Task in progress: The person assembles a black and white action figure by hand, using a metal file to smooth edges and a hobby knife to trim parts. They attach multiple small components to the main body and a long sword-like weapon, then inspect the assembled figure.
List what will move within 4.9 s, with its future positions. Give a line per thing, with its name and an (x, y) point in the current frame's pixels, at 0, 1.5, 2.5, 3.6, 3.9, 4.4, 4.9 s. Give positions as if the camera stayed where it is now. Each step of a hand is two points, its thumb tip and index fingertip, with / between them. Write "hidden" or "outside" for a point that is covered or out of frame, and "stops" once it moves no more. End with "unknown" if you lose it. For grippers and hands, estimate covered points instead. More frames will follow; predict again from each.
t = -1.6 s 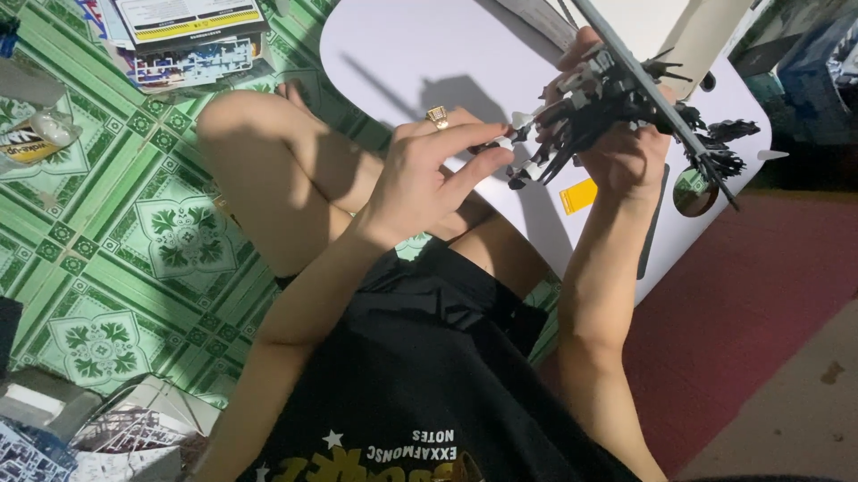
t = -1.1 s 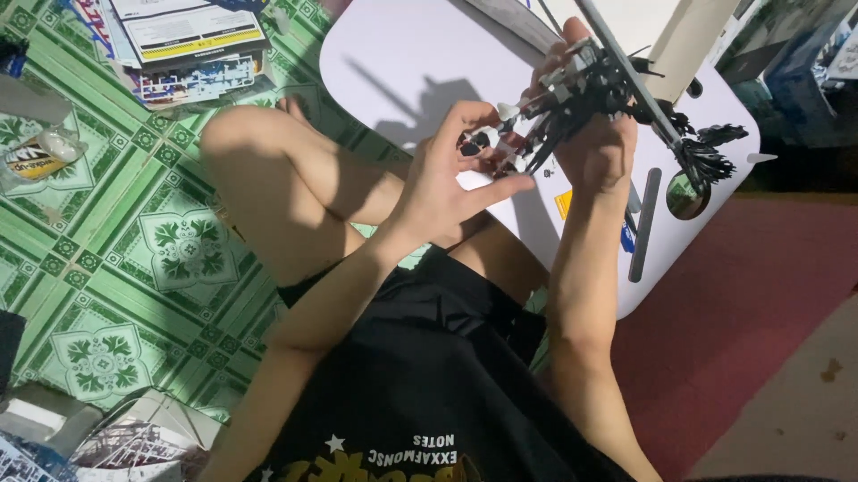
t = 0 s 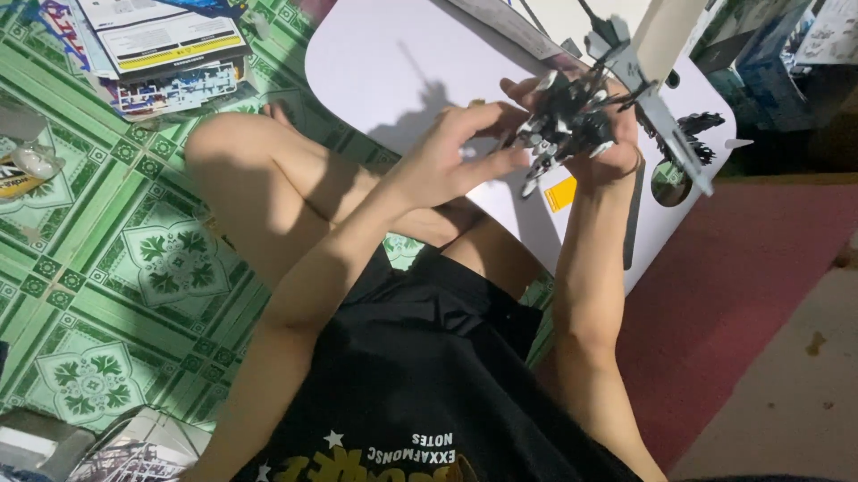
black and white robot action figure: (570, 118) (557, 110) (569, 125) (585, 169) (587, 197) (594, 217) (592, 213)
left hand: (526, 164)/(529, 139) (513, 149)/(504, 114) (527, 153)/(525, 141) (535, 180)/(523, 142) (536, 200)/(525, 170) (543, 203)/(561, 186) (547, 220)/(549, 180)
right hand: (590, 157)/(554, 60) (559, 137)/(593, 85) (561, 164)/(617, 111) (582, 207)/(670, 157) (630, 193)/(637, 167) (624, 223)/(625, 223) (624, 216)/(607, 198)

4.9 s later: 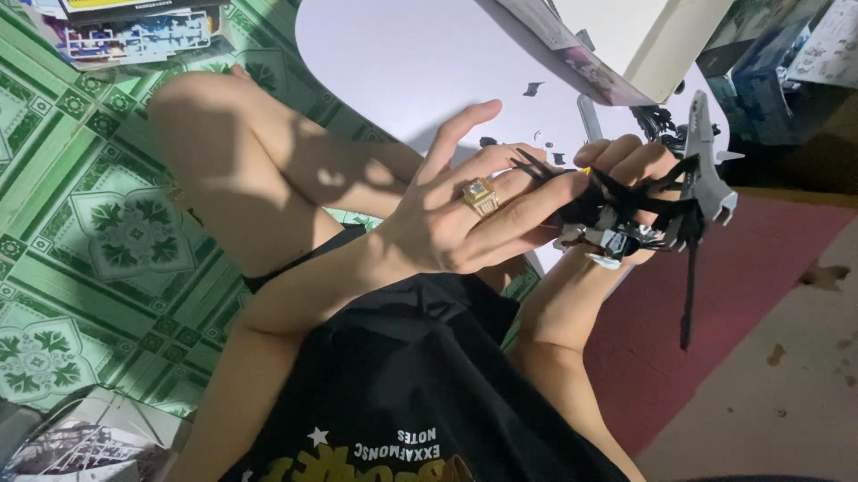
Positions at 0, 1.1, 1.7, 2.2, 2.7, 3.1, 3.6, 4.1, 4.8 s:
black and white robot action figure: (610, 209) (564, 127) (560, 103) (558, 98) (545, 83) (520, 89) (498, 83) (490, 86) (488, 87)
left hand: (563, 213)/(579, 172) (527, 165)/(542, 85) (535, 148)/(540, 71) (537, 142)/(539, 62) (508, 120)/(501, 50) (495, 103)/(509, 67) (473, 116)/(455, 53) (452, 99)/(460, 79) (459, 107)/(465, 72)
right hand: (640, 213)/(621, 194) (579, 159)/(603, 116) (563, 137)/(588, 94) (559, 127)/(582, 86) (554, 106)/(586, 61) (514, 110)/(534, 74) (504, 96)/(528, 67) (502, 99)/(521, 72) (501, 97)/(521, 67)

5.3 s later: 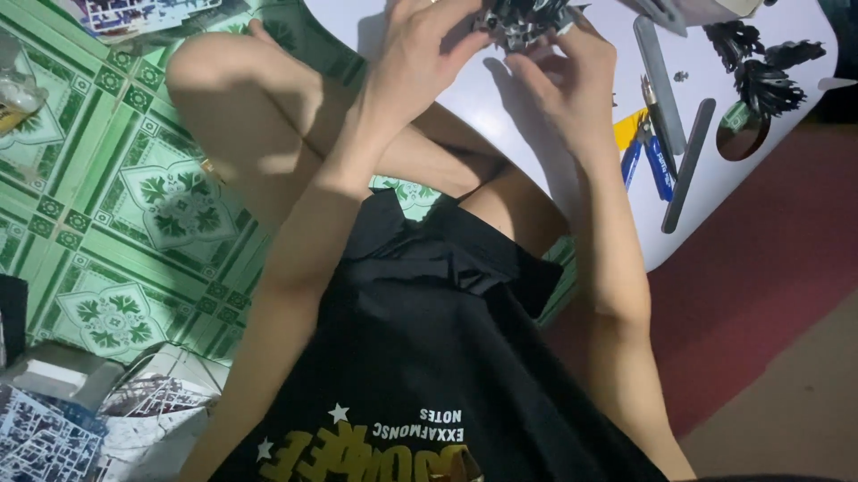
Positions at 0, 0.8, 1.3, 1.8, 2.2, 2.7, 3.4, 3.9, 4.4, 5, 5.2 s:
black and white robot action figure: (527, 19) (525, 12) (529, 2) outside outside (530, 7) (527, 7) (525, 3) (530, 1) stops
left hand: (485, 40)/(487, 2) (478, 37)/outside (481, 33)/(481, 11) (481, 29)/(487, 2) (493, 33)/outside (492, 35)/(488, 5) (489, 31)/(489, 2) (491, 23)/outside (494, 30)/outside (502, 32)/outside (513, 29)/outside
right hand: (507, 60)/(521, 42) (490, 64)/(525, 12) (534, 34)/(536, 23) (536, 25)/(534, 11) (524, 40)/(529, 18) (504, 48)/(517, 24) (496, 40)/(508, 17) (498, 31)/(508, 9) (522, 35)/(553, 2) (526, 7)/outside (531, 8)/outside

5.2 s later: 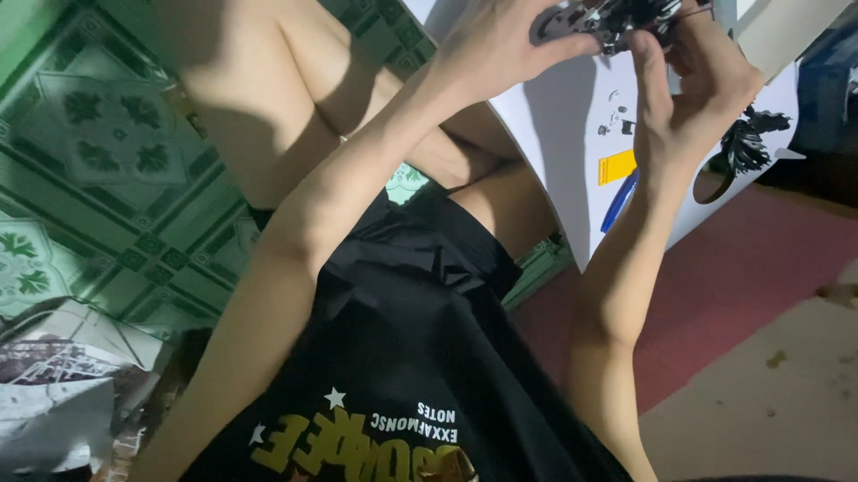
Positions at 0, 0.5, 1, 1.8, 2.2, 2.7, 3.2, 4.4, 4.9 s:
black and white robot action figure: (623, 19) (613, 20) (615, 21) (626, 20) (654, 33) (688, 52) (695, 54) (684, 64) (689, 60)
left hand: (591, 44)/(580, 2) (578, 45)/(567, 9) (579, 47)/(563, 35) (580, 45)/(574, 12) (620, 70)/(617, 20) (645, 95)/(639, 49) (649, 103)/(637, 55) (634, 113)/(646, 66) (636, 104)/(670, 38)
right hand: (630, 31)/outside (613, 33)/outside (608, 36)/outside (625, 30)/outside (668, 53)/(706, 18) (676, 79)/(765, 29) (683, 79)/(770, 31) (669, 87)/(726, 43) (692, 99)/(741, 13)

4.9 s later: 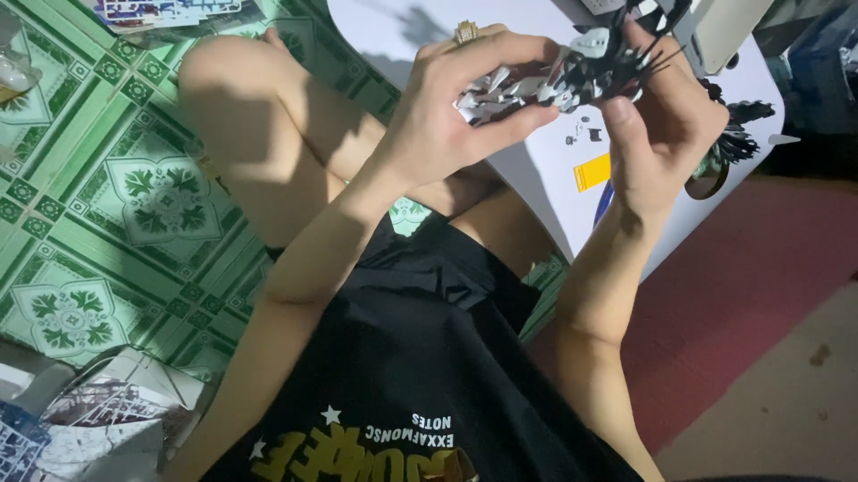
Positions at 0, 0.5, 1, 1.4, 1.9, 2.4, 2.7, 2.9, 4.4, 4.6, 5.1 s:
black and white robot action figure: (587, 72) (597, 78) (587, 61) (567, 41) (555, 57) (549, 60) (552, 59) (550, 59) (548, 76) stops
left hand: (549, 115)/(554, 60) (553, 127)/(558, 78) (541, 98)/(554, 46) (548, 70)/(546, 30) (515, 34)/(522, 28) (527, 59)/(535, 40) (528, 56)/(533, 35) (526, 58)/(525, 35) (514, 78)/(516, 69) (517, 74)/(516, 62) (541, 90)/(527, 42)
right hand: (606, 102)/(629, 27) (604, 115)/(623, 70) (600, 87)/(625, 28) (582, 66)/(604, 28) (581, 76)/(602, 36) (566, 73)/(589, 38) (568, 76)/(595, 40) (564, 78)/(587, 42) (570, 95)/(583, 57) (569, 96)/(586, 58) (564, 102)/(583, 63)

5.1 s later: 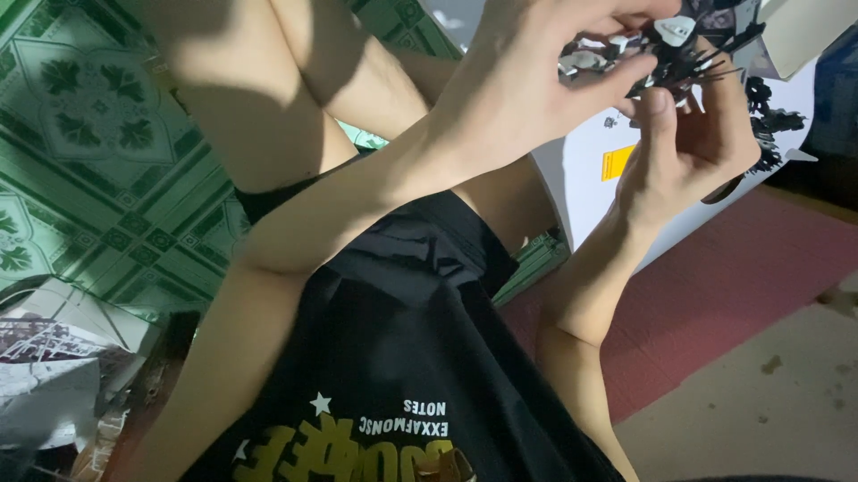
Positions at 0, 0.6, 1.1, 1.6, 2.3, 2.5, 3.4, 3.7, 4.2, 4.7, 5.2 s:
black and white robot action figure: (660, 56) (677, 97) (672, 129) (675, 154) (682, 190) (681, 196) (663, 237) (659, 240) (655, 251) (653, 229) (665, 190)
left hand: (645, 71)/(664, 4) (617, 86)/(686, 70) (653, 107)/(688, 105) (647, 143)/(684, 134) (659, 175)/(680, 187) (678, 189)/(698, 198) (663, 230)/(696, 240) (664, 239)/(680, 251) (663, 230)/(659, 253) (660, 225)/(687, 220) (660, 198)/(684, 189)
right hand: (655, 88)/(695, 43) (695, 119)/(699, 88) (685, 154)/(716, 99) (686, 174)/(717, 119) (655, 211)/(702, 161) (671, 218)/(711, 161) (691, 228)/(693, 172) (685, 237)/(685, 176) (678, 243)/(674, 183) (676, 221)/(681, 160) (684, 199)/(714, 144)

